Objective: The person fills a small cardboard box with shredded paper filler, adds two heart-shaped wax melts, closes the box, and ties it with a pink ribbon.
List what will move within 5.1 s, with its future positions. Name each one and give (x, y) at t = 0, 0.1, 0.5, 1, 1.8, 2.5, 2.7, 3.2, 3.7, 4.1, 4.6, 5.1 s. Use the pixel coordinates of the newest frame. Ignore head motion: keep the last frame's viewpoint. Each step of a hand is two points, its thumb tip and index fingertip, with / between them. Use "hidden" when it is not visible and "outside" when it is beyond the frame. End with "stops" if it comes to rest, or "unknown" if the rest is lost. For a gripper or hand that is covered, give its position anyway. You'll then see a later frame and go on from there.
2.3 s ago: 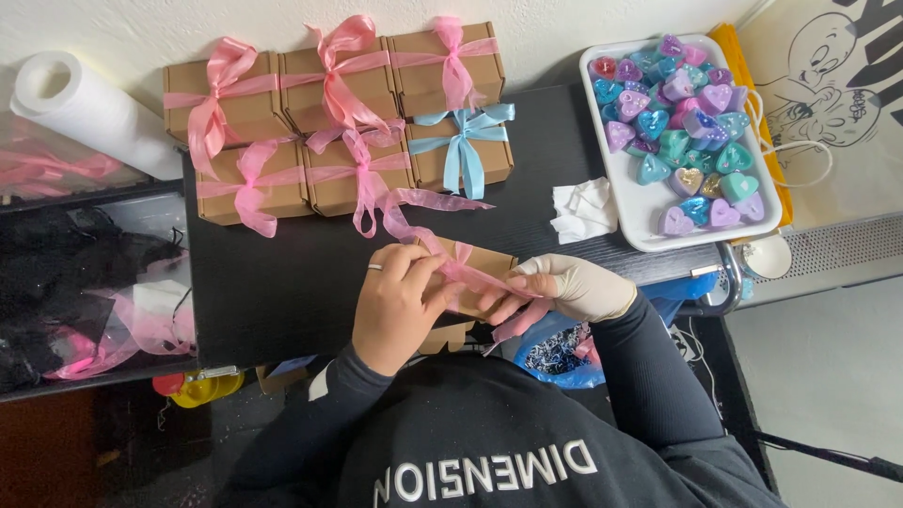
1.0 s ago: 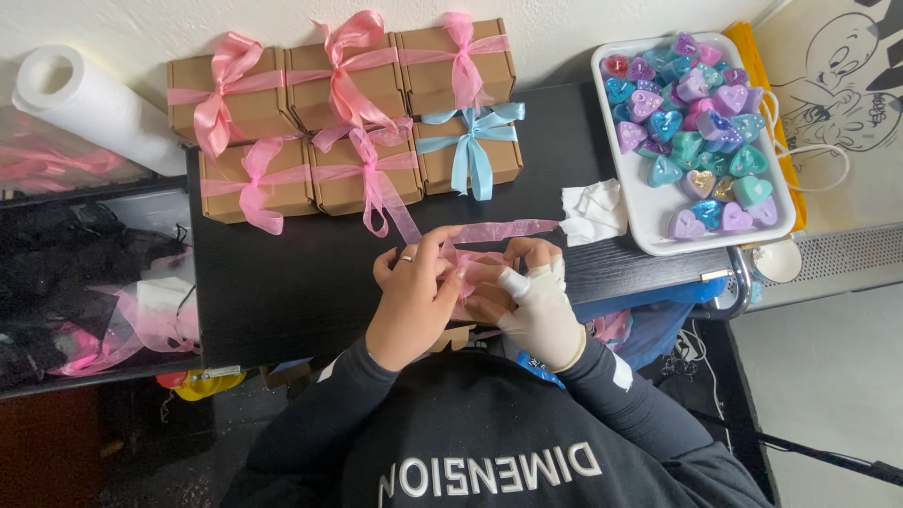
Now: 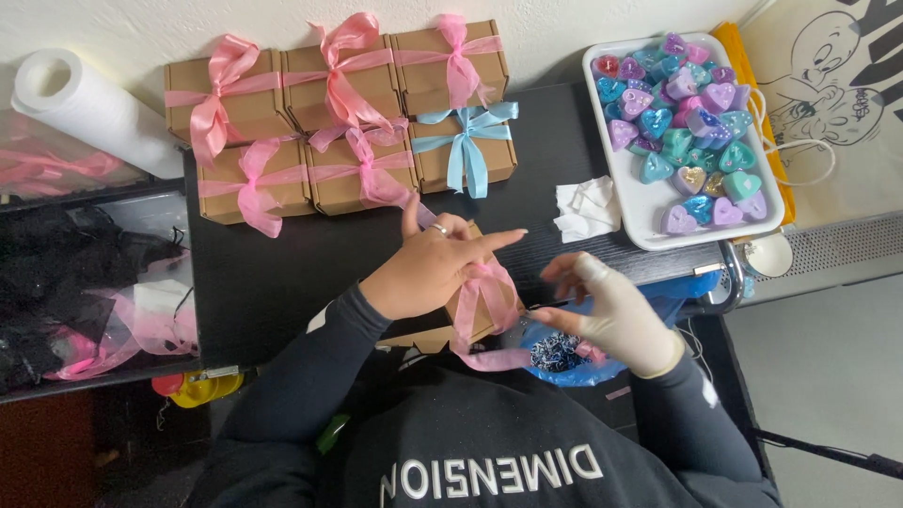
small cardboard box: (480, 289) (482, 300) (465, 306) (469, 304) (484, 286) (488, 284) (488, 289) (484, 279) stops
sheer pink ribbon: (481, 281) (485, 290) (475, 299) (475, 293) (485, 276) (487, 277) (486, 281) (480, 273) (490, 275) (485, 265) stops
left hand: (480, 262)/(512, 227) (489, 276)/(528, 244) (497, 338)/(528, 254) (454, 340)/(420, 334) (448, 328)/(428, 332) (407, 304)/(405, 324) (406, 306)/(403, 328) (447, 328)/(436, 332) (473, 291)/(502, 278) (460, 281)/(493, 257) (477, 285)/(496, 266) (467, 283)/(482, 258)
right hand: (536, 320)/(547, 275) (505, 319)/(521, 267) (504, 294)/(507, 256) (502, 280)/(497, 261) (524, 260)/(512, 251) (525, 277)/(507, 270) (531, 288)/(486, 272) (526, 281)/(482, 260) (518, 282)/(503, 270) (519, 285)/(489, 266) (518, 277)/(491, 265) (515, 277)/(491, 266)

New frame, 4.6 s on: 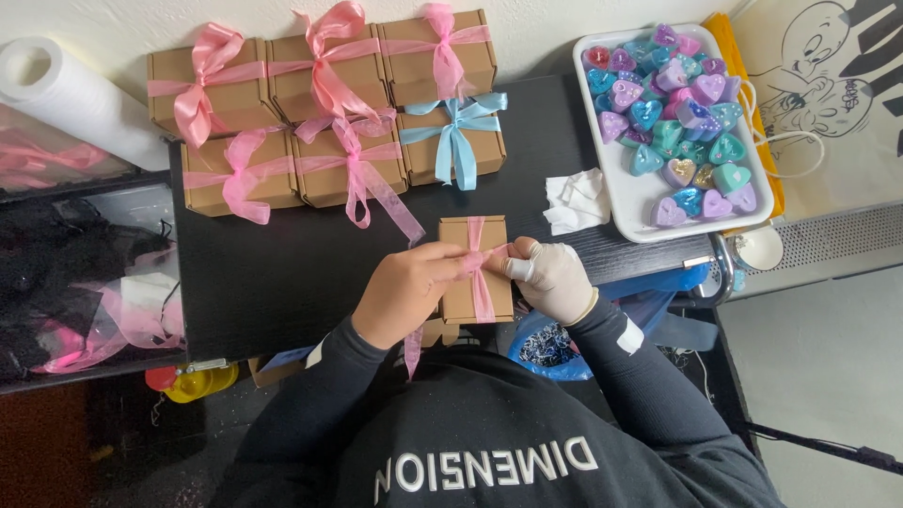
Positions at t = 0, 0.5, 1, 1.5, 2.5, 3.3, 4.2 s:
sheer pink ribbon: (474, 262) (470, 258) (471, 266) (472, 269) (486, 265) (497, 275) (491, 267)
left hand: (466, 276)/(484, 257) (457, 275)/(472, 249) (436, 292)/(438, 282) (461, 291)/(469, 284) (483, 272)/(490, 274) (487, 280)/(493, 279) (470, 260)/(494, 249)
right hand: (509, 269)/(481, 257) (506, 269)/(481, 258) (507, 274)/(480, 256) (506, 267)/(488, 260) (516, 243)/(538, 213) (525, 233)/(522, 194) (492, 295)/(514, 285)

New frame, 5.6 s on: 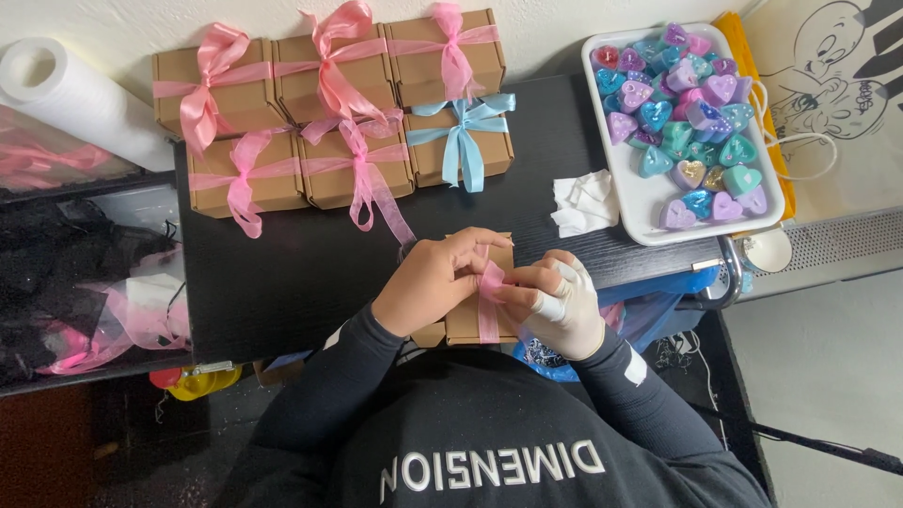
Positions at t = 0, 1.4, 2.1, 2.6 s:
left hand: (484, 279)/(502, 239) (408, 291)/(415, 285) (417, 307)/(421, 308) (424, 317)/(424, 315)
right hand: (501, 297)/(500, 293) (549, 272)/(553, 272) (546, 256)/(554, 260) (552, 253)/(555, 245)

